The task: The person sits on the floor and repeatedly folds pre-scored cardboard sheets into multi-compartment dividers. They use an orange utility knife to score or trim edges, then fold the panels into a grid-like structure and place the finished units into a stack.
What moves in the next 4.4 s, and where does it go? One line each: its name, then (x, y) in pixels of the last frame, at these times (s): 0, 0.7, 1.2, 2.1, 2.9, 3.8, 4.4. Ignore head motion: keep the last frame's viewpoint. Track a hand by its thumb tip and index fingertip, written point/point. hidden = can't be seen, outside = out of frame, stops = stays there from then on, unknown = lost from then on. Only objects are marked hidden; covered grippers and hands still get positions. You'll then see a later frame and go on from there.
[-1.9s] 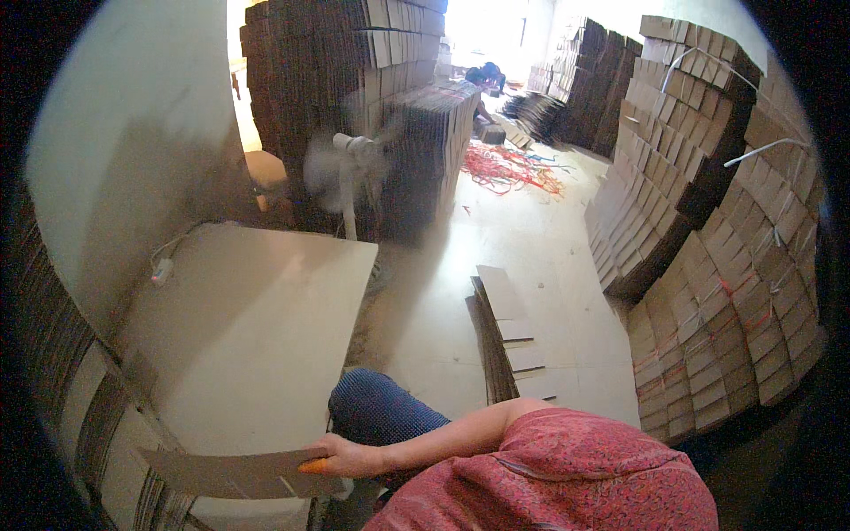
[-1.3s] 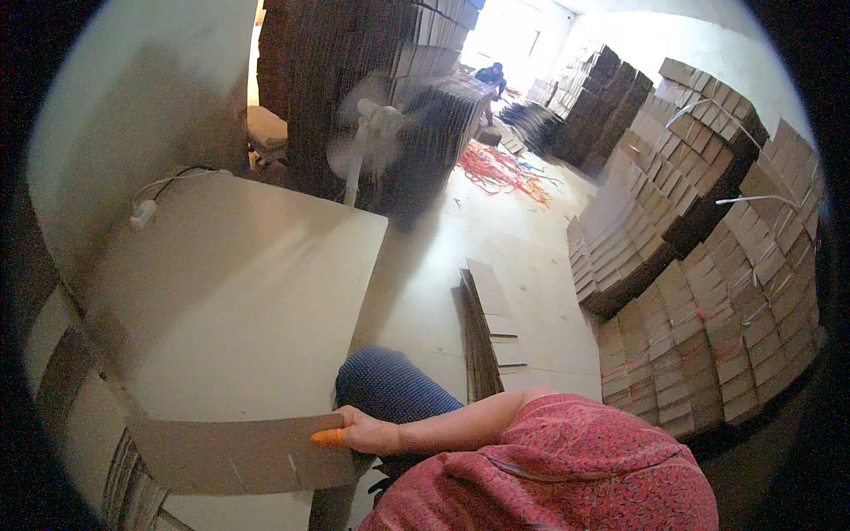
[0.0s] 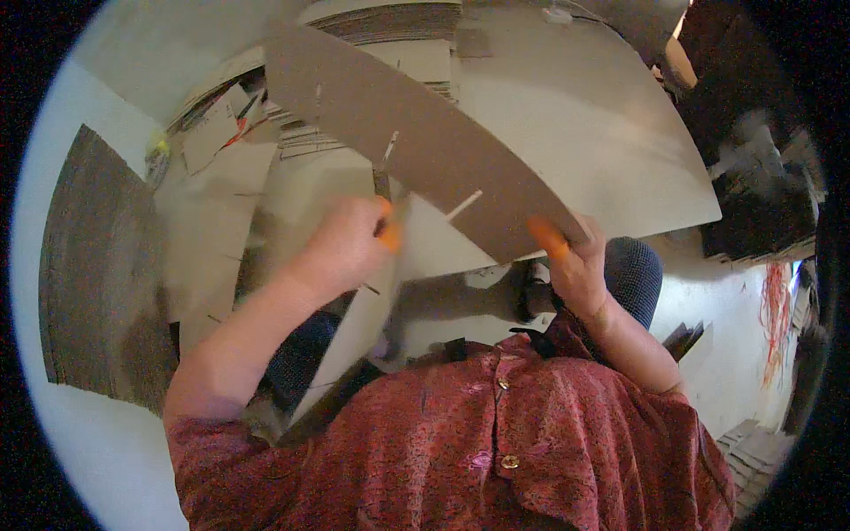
short slotted cardboard strip: (418, 139) (440, 181) (419, 179) (457, 171) (461, 203) (454, 179) (545, 145)
long slotted cardboard strip: (361, 319) (397, 346) (415, 343) (465, 324) (465, 323) (457, 339) (501, 289)
long slotted cardboard strip: (219, 239) (201, 253) (233, 293) (397, 325) (401, 313) (439, 323) (481, 250)
long slotted cardboard strip: hidden hidden hidden (221, 248) (221, 248) (350, 308) (423, 215)
short slotted cardboard strip: (398, 60) (398, 60) (398, 60) (398, 60) (398, 60) (398, 60) (374, 55)
left hand: (390, 231)/(381, 231) (259, 212)/(237, 208) (254, 199)/(248, 202) (436, 220)/(432, 221) (438, 215)/(421, 214) (373, 199)/(363, 200) (406, 103)/(390, 89)
right hand: (533, 231)/(530, 219) (512, 222)/(512, 173) (512, 215)/(490, 187) (552, 218)/(526, 179) (529, 235)/(499, 206) (564, 246)/(534, 205) (604, 183)/(581, 148)

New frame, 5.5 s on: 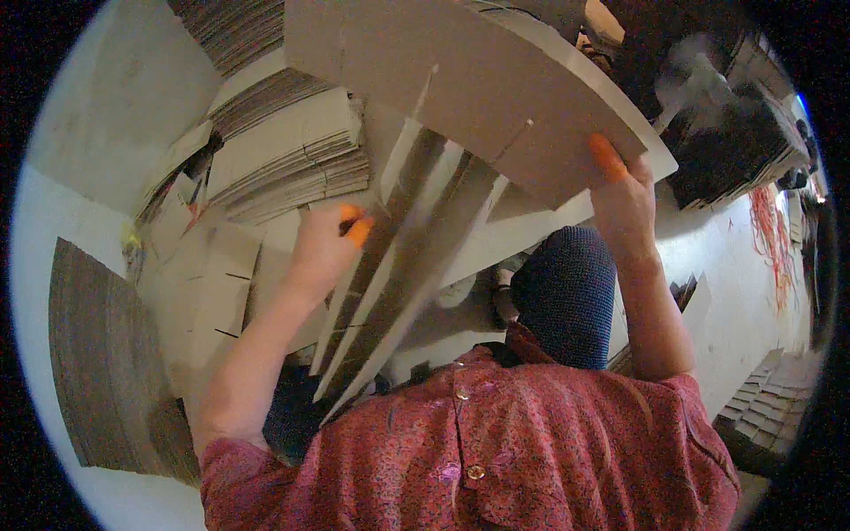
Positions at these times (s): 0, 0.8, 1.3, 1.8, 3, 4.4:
long slotted cardboard strip: (432, 272) (432, 272) (432, 272) (432, 272) (457, 255) (407, 321)
long slotted cardboard strip: (398, 252) (398, 252) (398, 252) (402, 239) (426, 219) hidden
long slotted cardboard strip: (365, 246) (351, 243) (351, 243) (351, 243) (377, 187) hidden
short slotted cardboard strip: (465, 93) (460, 132) (460, 165) (454, 169) (481, 180) hidden
short slotted cardboard strip: (282, 139) (282, 139) (282, 139) (282, 139) (282, 141) (399, 131)
left hand: (373, 221)/(367, 208) (319, 251)/(318, 240) (317, 250)/(310, 241) (422, 217)/(403, 217) (318, 142)/(308, 131) (433, 234)/(439, 197)
right hand: (589, 149)/(585, 131) (589, 175)/(582, 168) (563, 205)/(557, 197) (551, 220)/(547, 210) (535, 227)/(513, 190) (511, 140)/(500, 127)

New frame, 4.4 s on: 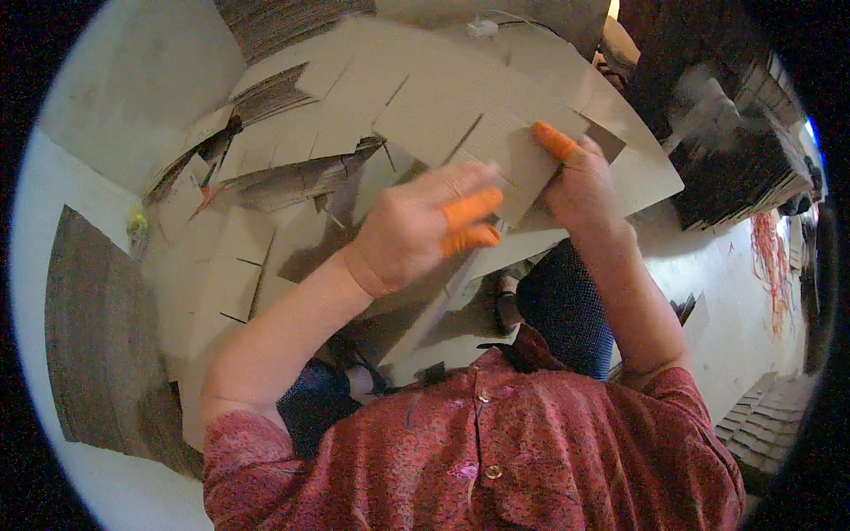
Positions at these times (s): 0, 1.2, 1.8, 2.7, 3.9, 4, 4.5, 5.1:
long slotted cardboard strip: (438, 299) (481, 259) (492, 275) stops
long slotted cardboard strip: hidden (370, 197) (388, 170) (396, 196) (362, 240) stops
short slotted cardboard strip: (445, 106) (459, 185) (475, 187) (478, 182) hidden hidden (481, 199) (481, 199)
short slotted cardboard strip: hidden (323, 131) (323, 131) (323, 131) (437, 174) (442, 198) (432, 229) (420, 243)
left hand: (468, 212)/(478, 173) (472, 257)/(461, 246) (442, 217)/(421, 198) (380, 179)/(383, 160) (349, 176)/(327, 146) (323, 162)/(303, 139) (334, 186)/(330, 175) (395, 278)/(387, 265)
right hand: (542, 129)/(531, 118) (547, 232)/(543, 225) (566, 232)/(570, 184) (581, 241)/(552, 197) (563, 217)/(556, 194) (570, 236)/(564, 214) (539, 283)/(533, 276) (540, 291)/(512, 242)

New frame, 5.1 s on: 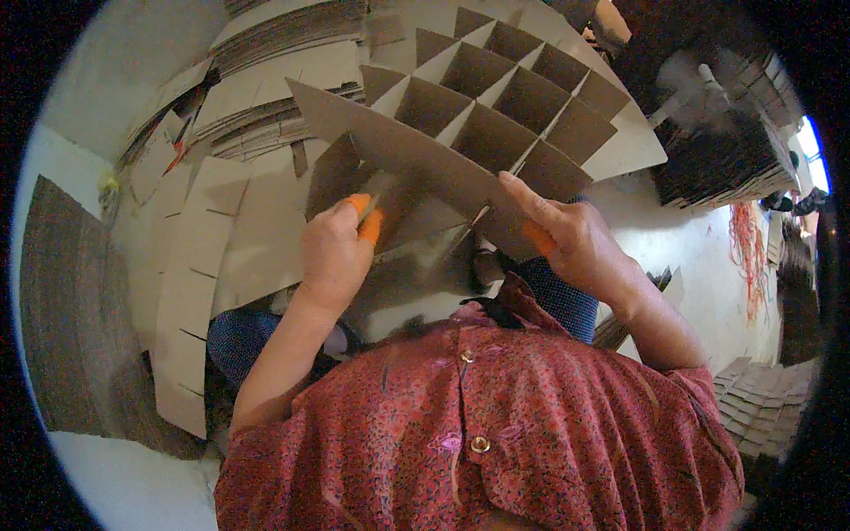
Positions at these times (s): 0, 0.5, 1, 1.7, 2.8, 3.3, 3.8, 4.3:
short slotted cardboard strip: (547, 61) (547, 61) (558, 77) hidden hidden hidden hidden hidden
long slotted cardboard strip: (481, 216) (481, 216) (485, 189) hidden hidden hidden hidden hidden
long slotted cardboard strip: (405, 186) (405, 181) (438, 155) hidden hidden hidden hidden hidden
long slotted cardboard strip: (339, 166) (339, 166) (411, 110) hidden hidden hidden hidden hidden
short slotted cardboard strip: (518, 93) (518, 93) (529, 107) hidden hidden hidden hidden hidden
short slotted cardboard strip: (414, 159) (415, 157) (419, 194) hidden hidden hidden hidden hidden
short slotted cardboard strip: (266, 86) (266, 86) (266, 86) (266, 86) (291, 84) (465, 162) (442, 150) (402, 145)
left hand: (376, 218)/(367, 204) (341, 178)/(314, 154) (295, 179)/(286, 167) (432, 202)/(450, 172) (289, 96)/(281, 91) (397, 215)/(396, 216) (331, 198)/(319, 183) unknown
right hand: (535, 234)/(509, 177) (539, 233)/(508, 181) (475, 249)/(443, 201) (478, 185)/(485, 142) (597, 342)/(601, 340) (476, 201)/(458, 200) (480, 222)/(466, 220) (468, 227)/(459, 225)

